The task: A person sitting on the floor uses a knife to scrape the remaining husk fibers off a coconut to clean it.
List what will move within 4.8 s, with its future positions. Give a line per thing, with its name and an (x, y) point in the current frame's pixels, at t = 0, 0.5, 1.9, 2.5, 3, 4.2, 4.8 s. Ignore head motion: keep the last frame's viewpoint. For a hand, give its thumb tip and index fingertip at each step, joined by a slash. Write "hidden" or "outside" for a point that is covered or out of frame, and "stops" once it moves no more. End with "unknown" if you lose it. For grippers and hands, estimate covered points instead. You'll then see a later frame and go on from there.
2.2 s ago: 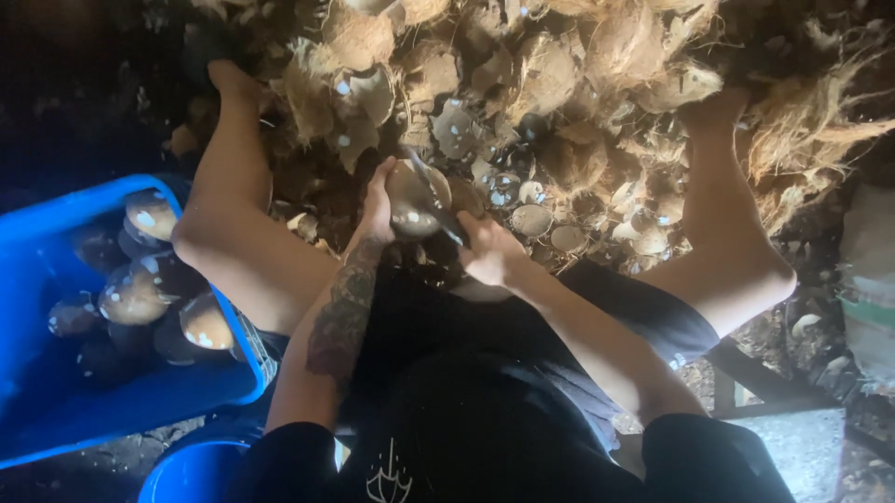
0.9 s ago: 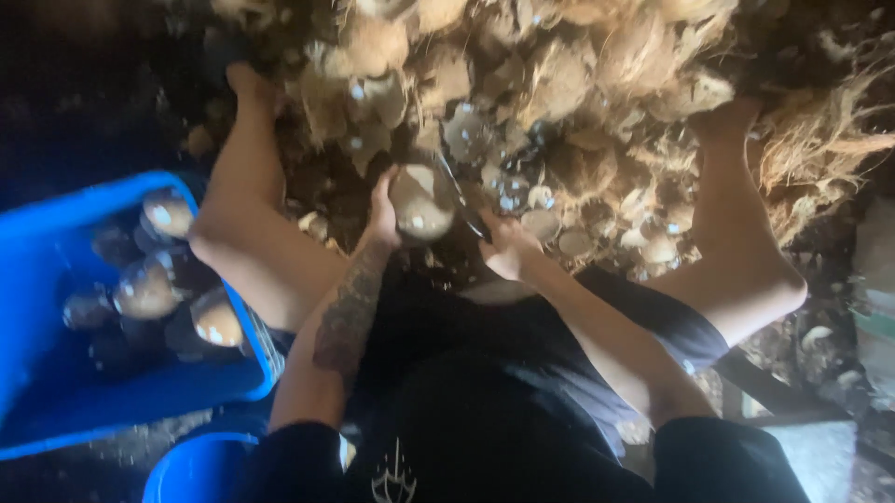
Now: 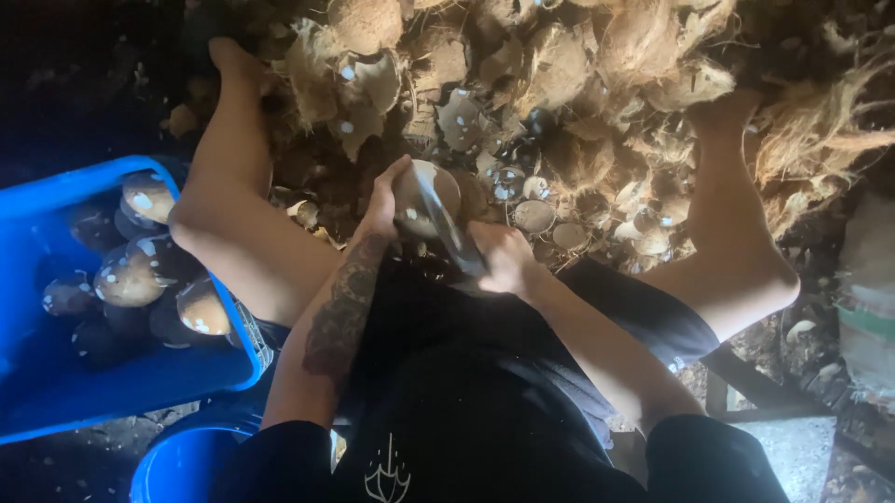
metal knife: (446, 226) (444, 234) (479, 207) (471, 182) (446, 204) (457, 190) (459, 179)
left hand: (407, 152)/(412, 171) (396, 148)/(410, 168) (415, 148)/(410, 168) (408, 156)/(414, 157) (390, 146)/(392, 162) (404, 143)/(408, 153) (421, 169)/(400, 158)
right hand: (474, 270)/(471, 244) (475, 255)/(464, 235) (494, 226)/(495, 223) (487, 244)/(480, 208) (466, 260)/(465, 235) (479, 248)/(472, 219) (476, 251)/(472, 219)

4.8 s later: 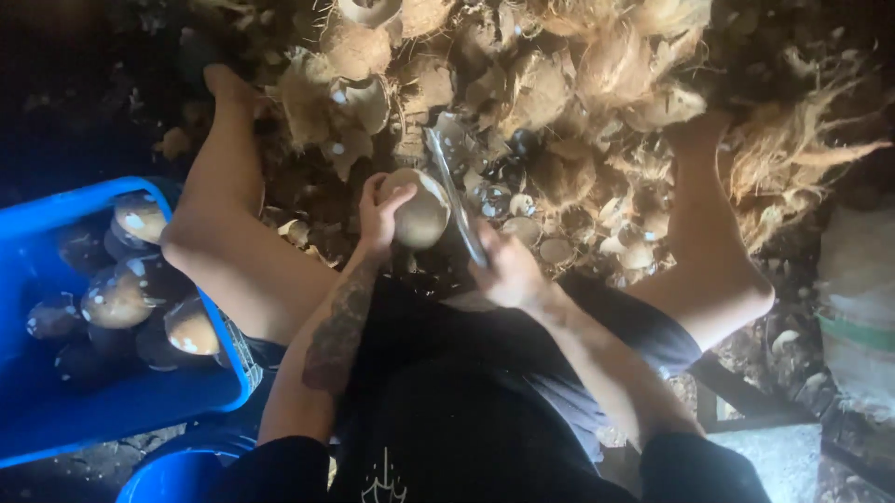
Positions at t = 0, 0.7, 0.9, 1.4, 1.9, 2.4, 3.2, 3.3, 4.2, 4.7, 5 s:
brown coconut with white patches: (417, 208) (421, 209) (424, 211) (422, 216) (423, 219) (422, 215) (434, 236) (435, 238) (433, 252) stops
metal knife: (454, 196) (454, 226) (464, 205) (470, 194) (474, 206) (479, 237) (438, 247) (443, 249) (453, 239) (442, 245) (443, 237)
left hand: (417, 186)/(397, 176) (436, 228)/(411, 173) (439, 230)/(415, 176) (437, 222)/(416, 181) (435, 230)/(413, 183) (444, 242)/(415, 178) (429, 263)/(415, 206) (427, 266)/(414, 210) (447, 248)/(425, 221) (414, 215)/(411, 221) (422, 217)/(406, 229)
right hand: (472, 265)/(468, 234) (471, 268)/(466, 242) (481, 264)/(475, 249) (496, 247)/(487, 248) (487, 245)/(489, 251) (489, 263)/(488, 245) (445, 267)/(467, 270) (448, 269)/(469, 267) (451, 257)/(471, 261) (450, 263)/(464, 258) (440, 254)/(461, 230)

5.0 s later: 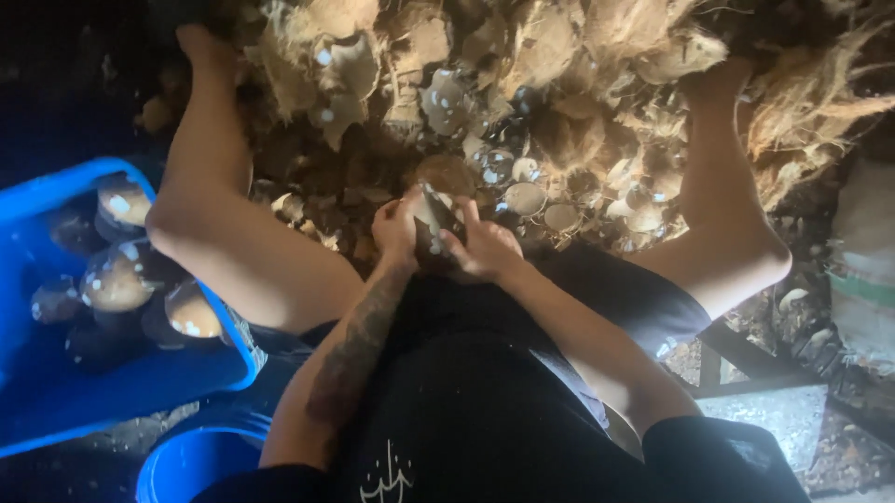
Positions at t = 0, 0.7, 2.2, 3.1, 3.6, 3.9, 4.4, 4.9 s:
metal knife: (439, 214) (454, 170) (437, 209) (451, 190) (446, 202) (449, 187) (448, 190) (440, 198)
right hand: (437, 233)/(458, 204) (439, 187)/(456, 192) (445, 233)/(445, 199) (444, 203)/(442, 185) (448, 217)/(446, 199) (444, 193)/(447, 181) (446, 204)/(450, 190) (442, 214)/(440, 194)

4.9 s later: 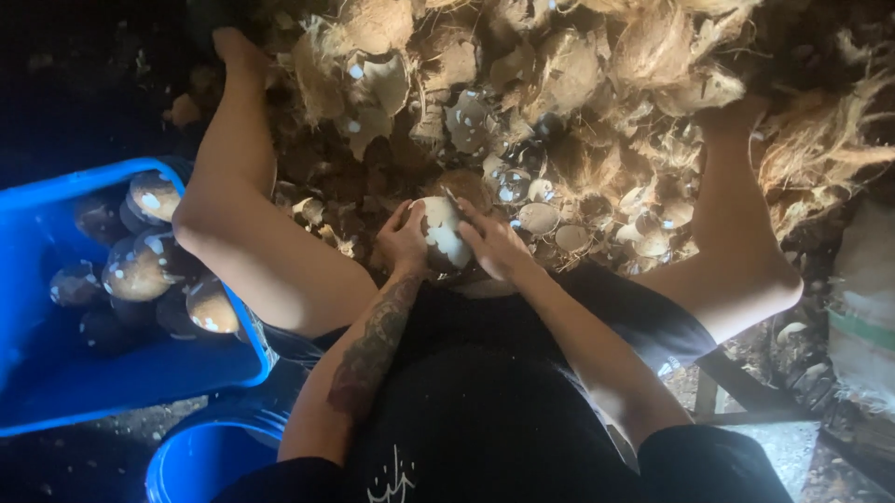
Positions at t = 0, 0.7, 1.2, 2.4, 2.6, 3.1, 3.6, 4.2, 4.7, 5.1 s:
brown coconut with white patches: (439, 233) (441, 240) (444, 236) (449, 221) (445, 220) (440, 210) stops
metal knife: (457, 208) (463, 218) (471, 208) (480, 204) (479, 210) (459, 221) (463, 224) (460, 224) (462, 224) (473, 205)
left hand: (423, 203)/(408, 203) (422, 203)/(411, 206) (421, 204)/(409, 204) (444, 187)/(423, 187) (450, 201)/(418, 192) (442, 185)/(416, 180) stops
right hand: (459, 224)/(457, 204) (460, 228)/(455, 212) (468, 213)/(470, 214) (475, 217)/(479, 197) (476, 224)/(481, 201) (458, 255)/(461, 215) (459, 246)/(461, 210) (464, 262)/(462, 223) (474, 252)/(467, 212) (473, 217)/(473, 200)

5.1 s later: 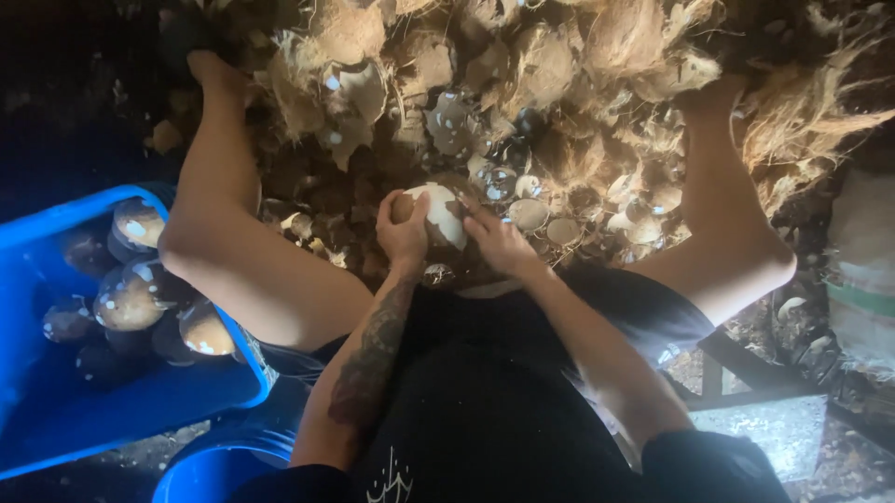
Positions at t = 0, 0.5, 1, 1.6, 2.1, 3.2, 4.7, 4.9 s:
metal knife: (461, 210) (450, 217) (441, 219) (445, 224) (454, 205) (451, 214) (446, 185) (449, 189)
left hand: (429, 195)/(406, 193) (420, 191)/(394, 184) (426, 195)/(396, 184) (431, 196)/(401, 185) (425, 195)/(397, 187) (438, 213)/(398, 182) stops
right hand: (461, 221)/(461, 204) (464, 251)/(454, 214) (457, 246)/(446, 211) (442, 242)/(442, 204) (446, 217)/(445, 188) (453, 228)/(443, 192) (447, 200)/(443, 197) (454, 193)/(448, 186)

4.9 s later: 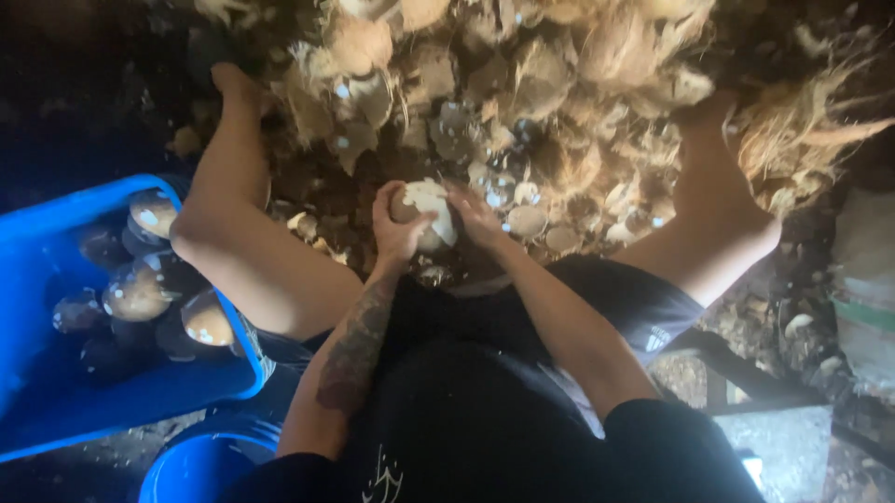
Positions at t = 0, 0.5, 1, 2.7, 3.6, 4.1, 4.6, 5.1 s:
metal knife: (449, 193) (447, 199) (439, 205) (458, 199) (454, 205) (447, 203) (436, 197) (463, 204)
left hand: (442, 214)/(408, 185) (430, 208)/(398, 184) (431, 210)/(402, 187) (451, 232)/(420, 201) (453, 229)/(422, 187) (456, 229)/(425, 188) (454, 227)/(424, 183) (437, 195)/(408, 182)
right hand: (453, 196)/(448, 191) (445, 210)/(448, 205) (440, 223)/(434, 196) (451, 195)/(460, 197) (450, 217)/(449, 212) (446, 219)/(443, 212) (437, 212)/(438, 196) (457, 209)/(461, 193)

